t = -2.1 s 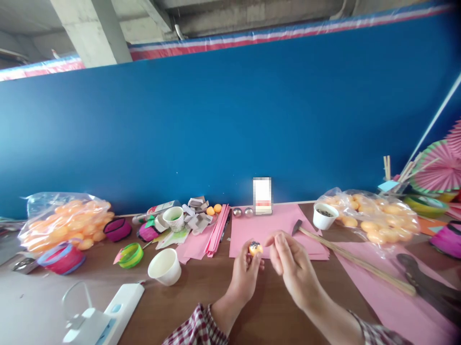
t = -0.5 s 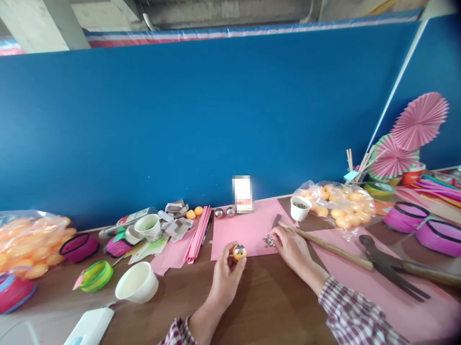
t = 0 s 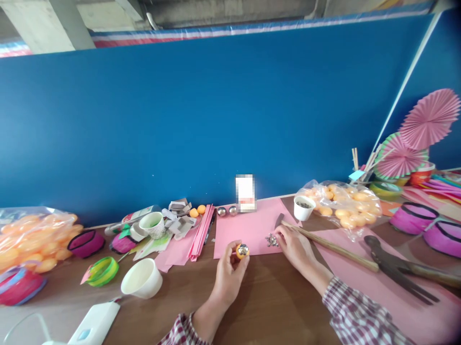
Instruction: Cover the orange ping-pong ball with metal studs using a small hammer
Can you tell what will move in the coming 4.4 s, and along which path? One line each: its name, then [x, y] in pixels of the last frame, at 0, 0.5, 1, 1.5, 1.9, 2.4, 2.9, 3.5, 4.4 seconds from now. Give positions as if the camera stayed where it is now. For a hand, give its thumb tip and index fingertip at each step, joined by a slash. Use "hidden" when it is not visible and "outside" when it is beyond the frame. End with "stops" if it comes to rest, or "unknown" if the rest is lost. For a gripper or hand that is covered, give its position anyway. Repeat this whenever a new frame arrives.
right hand: [279, 234]/[277, 237] [277, 234]/[276, 237] [279, 232]/[275, 232] [252, 252]/[254, 257] [252, 252]/[253, 256] [251, 253]/[252, 257] [250, 256]/[251, 259] [250, 256]/[251, 261] [252, 253]/[253, 257]

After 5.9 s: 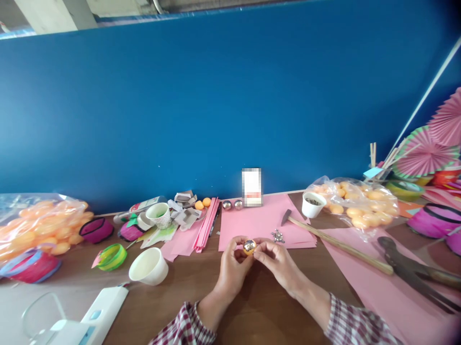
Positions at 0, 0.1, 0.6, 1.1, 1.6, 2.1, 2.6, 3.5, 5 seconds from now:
right hand: [255, 251]/[256, 256] [255, 251]/[257, 256] [256, 251]/[256, 257] [255, 252]/[257, 257] [255, 254]/[259, 257] [254, 254]/[259, 256] [254, 255]/[263, 255] [257, 248]/[260, 252] [269, 240]/[264, 234]

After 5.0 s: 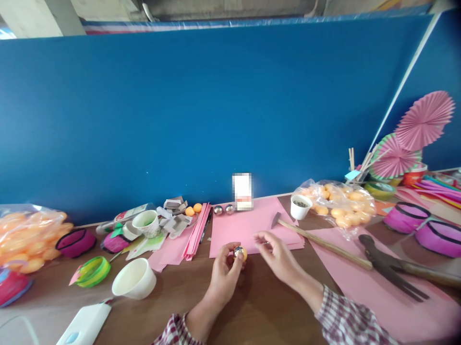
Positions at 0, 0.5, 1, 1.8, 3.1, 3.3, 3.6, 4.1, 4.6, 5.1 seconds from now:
right hand: [259, 243]/[254, 238] [276, 237]/[271, 240] [275, 232]/[275, 235] [250, 251]/[251, 253] [247, 252]/[249, 258] [247, 253]/[249, 258] [247, 254]/[248, 258] [246, 253]/[251, 257] [248, 251]/[250, 252] [270, 234]/[268, 230]

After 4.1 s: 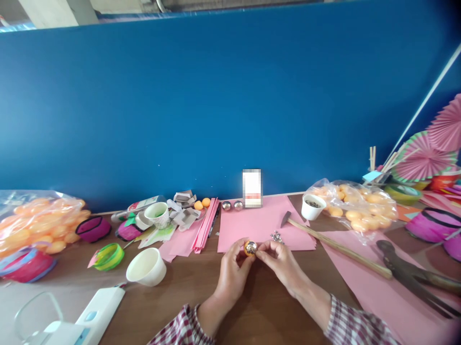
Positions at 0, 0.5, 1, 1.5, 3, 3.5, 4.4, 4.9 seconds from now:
orange ping-pong ball with metal studs: [250, 248] [250, 247] [246, 244] [241, 243] [238, 243] [242, 242] stops
small wooden-handled hammer: [334, 244] [334, 244] [334, 244] [339, 245] [301, 251] stops
left hand: [253, 256]/[250, 240] [252, 249]/[251, 238] [253, 250]/[245, 236] [249, 248]/[241, 233] [250, 247]/[242, 234] [250, 249]/[243, 237] [248, 244]/[244, 235] [248, 246]/[243, 233]
right hand: [256, 250]/[260, 254] [257, 248]/[259, 249] [280, 232]/[278, 229] [309, 229]/[305, 225] [281, 238]/[275, 228] [276, 242]/[268, 233] [279, 240]/[273, 228] [275, 242]/[268, 232]

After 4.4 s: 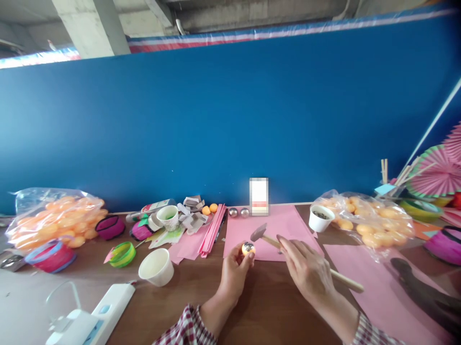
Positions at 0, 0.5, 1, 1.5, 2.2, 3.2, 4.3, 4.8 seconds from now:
orange ping-pong ball with metal studs: [248, 249] [248, 250] [248, 249] [249, 251] [251, 251] [252, 250] [255, 253] [257, 254]
small wooden-handled hammer: [308, 261] [305, 262] [304, 261] [346, 254] [341, 258] stops
left hand: [254, 251]/[250, 242] [254, 253]/[249, 240] [255, 255]/[249, 243] [256, 256]/[250, 243] [258, 257]/[251, 244] [250, 250]/[249, 239] [258, 257]/[254, 247] [260, 260]/[256, 249]
right hand: [285, 249]/[279, 237] [281, 250]/[274, 241] [280, 251]/[273, 240] [311, 236]/[307, 231] [292, 250]/[293, 253] [265, 265]/[265, 268] [267, 256]/[269, 259] [266, 257]/[267, 261]

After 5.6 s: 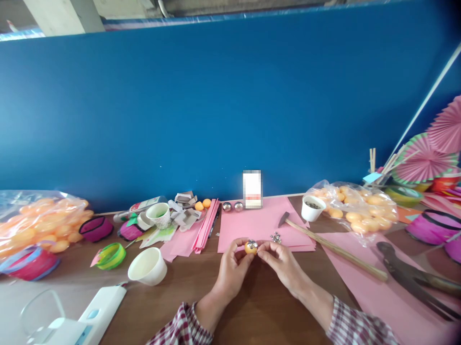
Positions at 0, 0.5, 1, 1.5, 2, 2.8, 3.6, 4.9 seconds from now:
right hand: [260, 250]/[260, 254] [260, 250]/[260, 255] [260, 250]/[260, 255] [259, 250]/[260, 256] [258, 252]/[260, 255] [258, 254]/[262, 255] [257, 253]/[256, 246] [259, 255]/[256, 244]

